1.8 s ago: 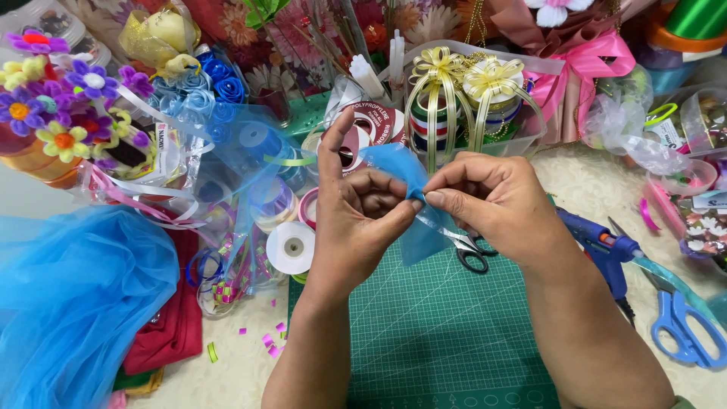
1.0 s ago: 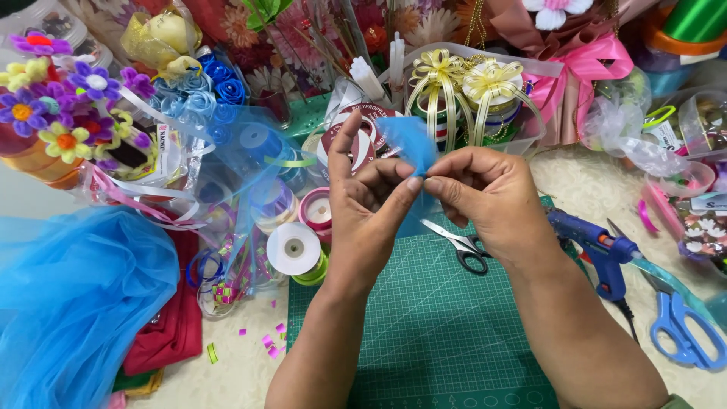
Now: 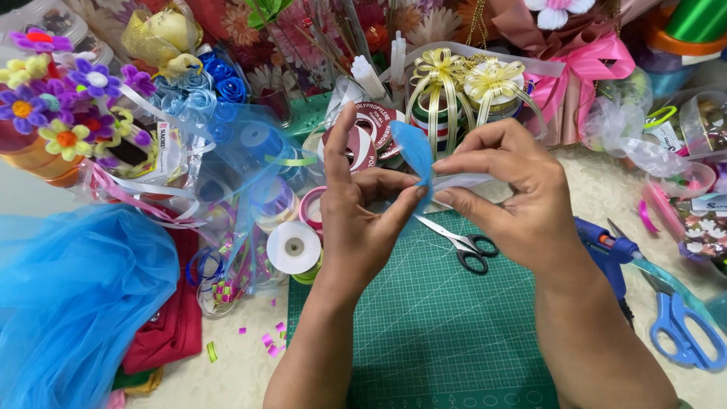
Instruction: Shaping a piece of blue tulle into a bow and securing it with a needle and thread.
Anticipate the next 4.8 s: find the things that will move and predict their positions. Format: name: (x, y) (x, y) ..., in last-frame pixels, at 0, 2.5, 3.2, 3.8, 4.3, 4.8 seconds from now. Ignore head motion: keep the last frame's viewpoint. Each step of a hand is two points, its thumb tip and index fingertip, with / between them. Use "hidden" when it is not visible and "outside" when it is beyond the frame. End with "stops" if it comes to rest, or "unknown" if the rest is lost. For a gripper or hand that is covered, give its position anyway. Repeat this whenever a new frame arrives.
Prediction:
small folded blue tulle piece: (425, 182) (414, 290) (413, 284) (415, 285) (409, 265) (416, 219)
needle with white thread: (432, 182) hidden (423, 261) (423, 263) (420, 247) (437, 210)
left hand: (424, 189)/(351, 110) (412, 271)/(435, 234) (399, 300)/(405, 291) (403, 294)/(410, 269) (379, 275)/(365, 262) (398, 211)/(408, 217)

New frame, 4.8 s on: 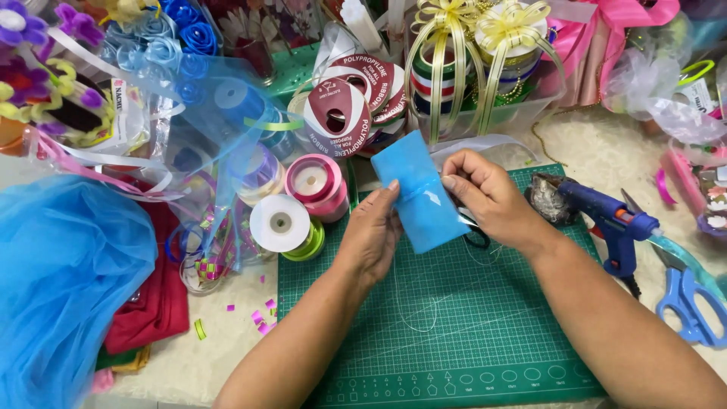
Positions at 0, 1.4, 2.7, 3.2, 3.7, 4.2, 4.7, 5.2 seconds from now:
small folded blue tulle piece: (419, 192) (412, 203) (379, 193) (351, 182) (349, 182) (399, 208) (404, 211) (395, 226)
needle with white thread: (443, 182) (448, 196) hidden hidden (572, 209) (436, 213) (433, 213) (423, 227)
left hand: (399, 182)/(410, 189) (403, 206)/(410, 204) (361, 198)/(369, 194) (335, 182)/(344, 179) (329, 185)/(338, 182) (386, 207)/(393, 201) (392, 201)/(404, 190) (420, 229)/(401, 195)
right hand: (444, 178)/(438, 182) (459, 191)/(451, 194) unknown

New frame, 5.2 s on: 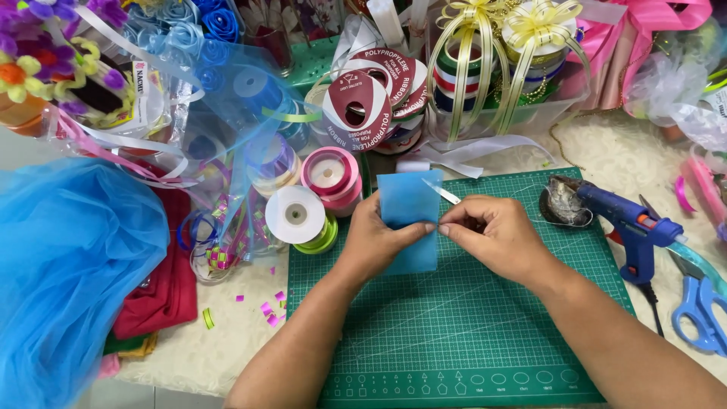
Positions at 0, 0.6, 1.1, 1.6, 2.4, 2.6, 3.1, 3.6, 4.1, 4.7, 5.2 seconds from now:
small folded blue tulle piece: (410, 223) (400, 215) (395, 210) (404, 216) (414, 210) (415, 210) (419, 207) (416, 212) (413, 213) (412, 209) (405, 210)
needle with white thread: (438, 225) (436, 220) (441, 212) (437, 218) (437, 213) (437, 212) (441, 208) (436, 217) stops
left hand: (436, 227)/(416, 192) (427, 223)/(404, 181) (420, 216)/(396, 172) (428, 222)/(404, 181) (423, 219)/(403, 176) (416, 216)/(392, 173) (416, 209)/(403, 174) (433, 218)/(412, 181) (435, 223)/(409, 175) (437, 220)/(402, 160) (425, 221)/(387, 150)
right hand: (448, 228)/(439, 226) (445, 221)/(439, 224) (450, 213)/(444, 216) (437, 233)/(420, 202) (440, 217)/(437, 216) (441, 216)/(438, 216) (445, 214)/(443, 212) (438, 220)/(435, 218) (435, 226)/(435, 223) (439, 218)/(440, 212) (436, 220)/(434, 215)

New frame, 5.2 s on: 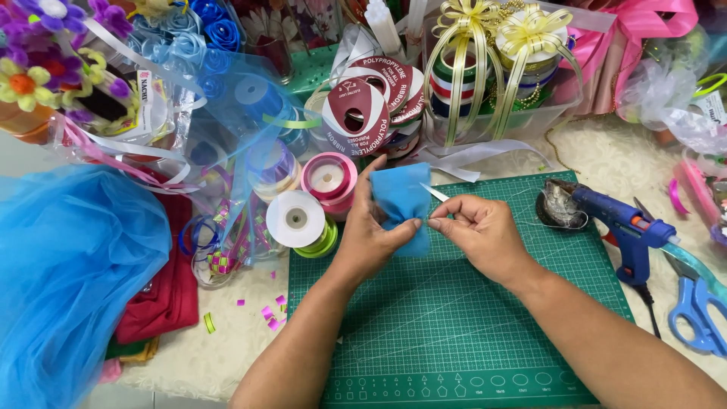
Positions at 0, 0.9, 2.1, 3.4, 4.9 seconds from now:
small folded blue tulle piece: (403, 214) (418, 215) (406, 222) (428, 243) (415, 223)
needle with white thread: (429, 219) (434, 214) (434, 224) (463, 208) (434, 222)
left hand: (423, 225)/(385, 156) (428, 222)/(394, 163) (432, 230)/(389, 155) (449, 258)/(412, 165) (437, 232)/(381, 153)
right hand: (434, 223)/(432, 219) (435, 217)/(429, 213) (438, 227)/(435, 221) (455, 202)/(455, 194) (439, 225)/(432, 220)

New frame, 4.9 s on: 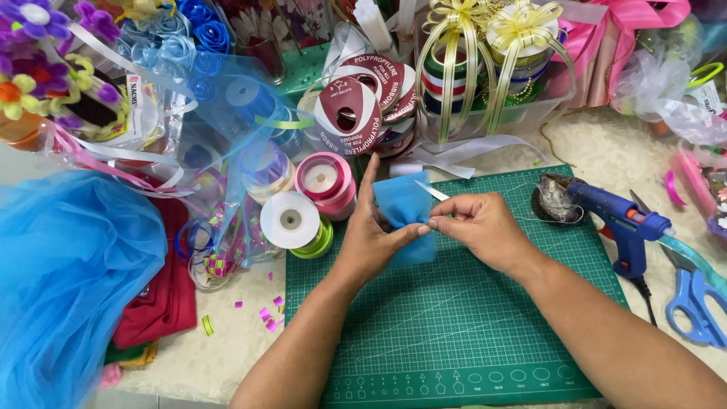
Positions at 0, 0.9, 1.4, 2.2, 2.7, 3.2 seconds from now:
small folded blue tulle piece: (409, 222) (419, 215) (419, 214) (419, 214) (421, 217) (428, 256)
needle with white thread: (428, 220) (435, 215) (433, 210) (430, 216) (429, 217) (436, 243)
left hand: (430, 230)/(373, 152) (416, 224)/(368, 166) (414, 221)/(376, 171) (426, 220)/(390, 164) (427, 221)/(394, 172) (428, 239)/(409, 184)
right hand: (434, 223)/(427, 218) (433, 218)/(430, 216) (438, 213)/(435, 211) (433, 221)/(430, 217) (432, 222)/(433, 221) (433, 252)/(437, 255)

